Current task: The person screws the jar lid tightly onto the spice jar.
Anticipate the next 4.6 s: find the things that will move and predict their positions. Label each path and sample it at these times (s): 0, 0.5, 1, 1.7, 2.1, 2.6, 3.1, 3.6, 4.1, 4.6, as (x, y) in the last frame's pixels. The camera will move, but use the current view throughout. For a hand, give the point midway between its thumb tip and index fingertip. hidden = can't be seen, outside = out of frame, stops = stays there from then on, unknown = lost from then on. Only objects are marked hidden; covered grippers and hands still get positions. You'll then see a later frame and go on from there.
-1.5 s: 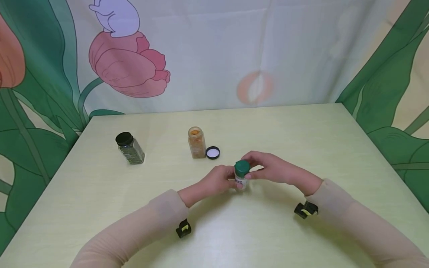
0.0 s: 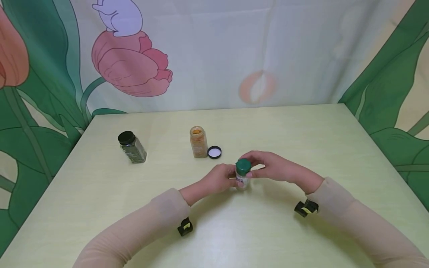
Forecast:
white spice shaker with green cap: (243, 173) (243, 173) (237, 172) (217, 170) (206, 168) (192, 163) (180, 155) (172, 149) (170, 146) (168, 145)
left hand: (235, 176) (236, 176) (231, 174) (214, 171) (204, 169) (193, 165) (182, 157) (175, 151) (172, 148) (172, 147)
right hand: (235, 165) (235, 166) (240, 170) (243, 176) (242, 176) (245, 176) (244, 175) (244, 175) (244, 175) (242, 171)

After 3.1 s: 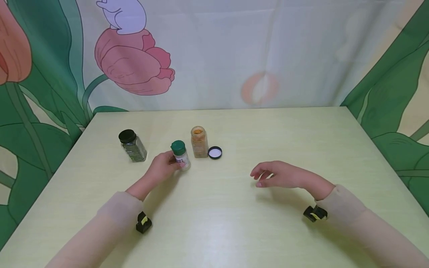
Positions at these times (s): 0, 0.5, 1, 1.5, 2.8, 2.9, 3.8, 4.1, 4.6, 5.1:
white spice shaker with green cap: (181, 155) (173, 148) (170, 145) stops
glass jar of orange spice: (200, 142) (200, 142) (200, 142) (200, 142) (200, 142) (200, 142) (199, 143) (200, 143) (201, 144) (207, 147)
black jar lid with white liner: (215, 153) (215, 153) (215, 153) (215, 153) (215, 153) (215, 153) (215, 153) (215, 152) (221, 149) (233, 146)
left hand: (182, 157) (175, 150) (173, 147) (172, 146) (194, 144) (195, 142) (196, 140) (197, 140) (199, 142) (204, 145)
right hand: (244, 176) (245, 176) (244, 176) (242, 171) (218, 148) (217, 149) (212, 150) (212, 151) (216, 149) (227, 146)

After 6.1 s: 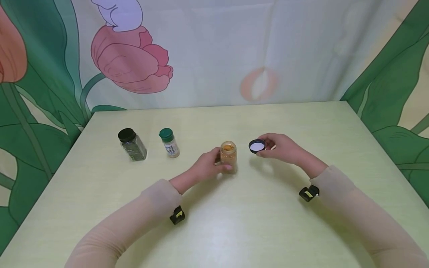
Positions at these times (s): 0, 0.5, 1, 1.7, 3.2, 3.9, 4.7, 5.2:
glass jar of orange spice: (229, 157) (234, 161) (238, 163) (241, 164) stops
black jar lid with white liner: (257, 146) (261, 148) (257, 152) (259, 151) (255, 147) (245, 151) (244, 153) (244, 154)
left hand: (222, 156) (228, 160) (231, 161) (233, 162) (232, 165) stops
right hand: (248, 147) (252, 149) (248, 152) (249, 150) (245, 147) (236, 151) stops

